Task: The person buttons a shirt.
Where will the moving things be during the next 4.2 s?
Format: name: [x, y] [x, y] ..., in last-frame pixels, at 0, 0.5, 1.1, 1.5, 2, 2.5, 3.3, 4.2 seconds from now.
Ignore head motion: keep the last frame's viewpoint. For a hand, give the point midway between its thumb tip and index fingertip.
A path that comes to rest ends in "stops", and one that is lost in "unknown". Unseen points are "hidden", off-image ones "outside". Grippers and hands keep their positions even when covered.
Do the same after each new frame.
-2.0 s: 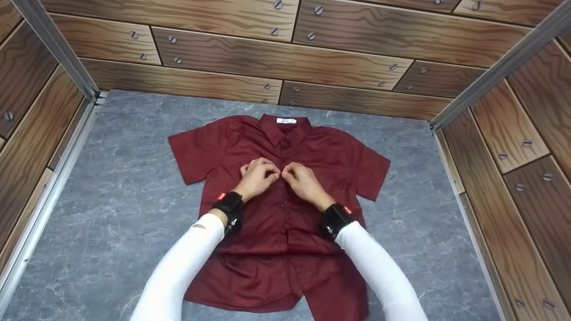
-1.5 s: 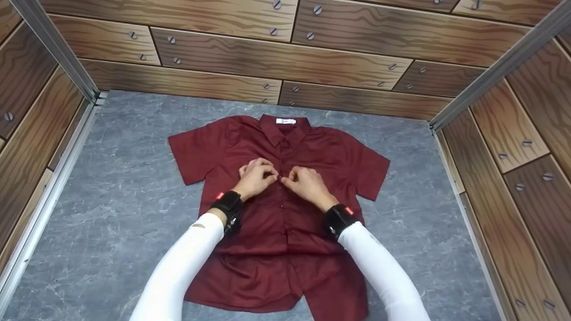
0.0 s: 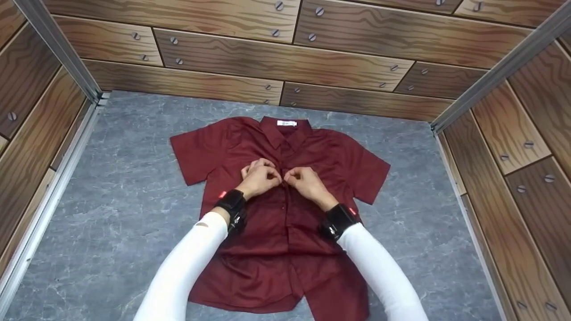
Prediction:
right hand: [294, 183] [295, 178] [293, 178] [294, 178] [296, 180] [297, 182] [303, 172] unknown

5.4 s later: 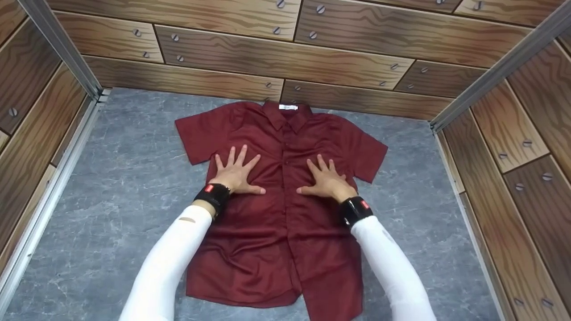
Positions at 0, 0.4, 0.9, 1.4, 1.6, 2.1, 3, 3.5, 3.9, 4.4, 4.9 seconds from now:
left hand: [271, 177] [281, 178] [292, 191] [292, 193] [291, 191] [290, 188] [289, 186] [291, 188] stops

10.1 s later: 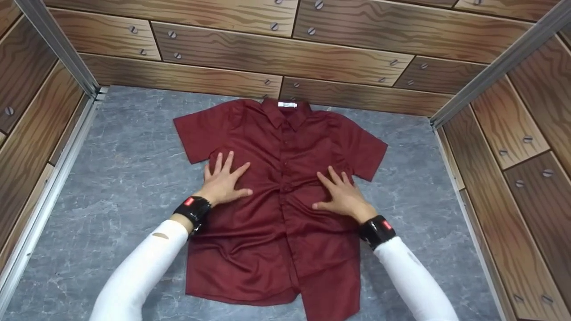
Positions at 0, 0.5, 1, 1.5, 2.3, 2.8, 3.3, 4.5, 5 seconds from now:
dark red short-sleeved shirt: [282, 195] [282, 195] [282, 190] [281, 190] [282, 190] [282, 191] [283, 182] [281, 171] [281, 172]
left hand: [261, 181] [247, 163] unknown
right hand: [324, 192] [339, 172] [339, 166] [350, 178] [362, 193] [366, 194] [368, 175] [358, 147] [320, 182]

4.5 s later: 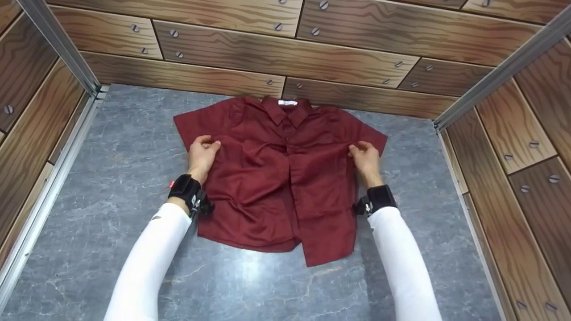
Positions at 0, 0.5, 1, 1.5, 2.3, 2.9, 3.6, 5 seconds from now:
left hand: [226, 145] [276, 187] [291, 212] [297, 228] [304, 218] [308, 216] [306, 255] unknown
right hand: [361, 149] [322, 184] [310, 208] [316, 202] [305, 194] [305, 189] [303, 203] [355, 213]

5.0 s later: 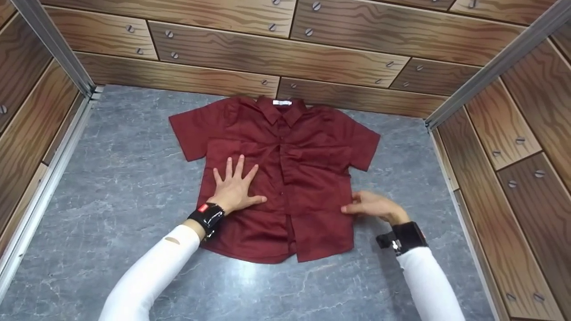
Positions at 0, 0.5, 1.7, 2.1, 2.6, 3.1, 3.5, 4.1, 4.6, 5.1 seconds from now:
dark red short-sleeved shirt: [277, 175] [280, 178] [279, 162] [278, 161] [277, 163] [278, 160] [278, 157] [277, 162] [278, 163] [279, 168]
right hand: [349, 210] [357, 221] [357, 140] [335, 159] [313, 214] [324, 210] [329, 194] [339, 191] [332, 175] [315, 186]

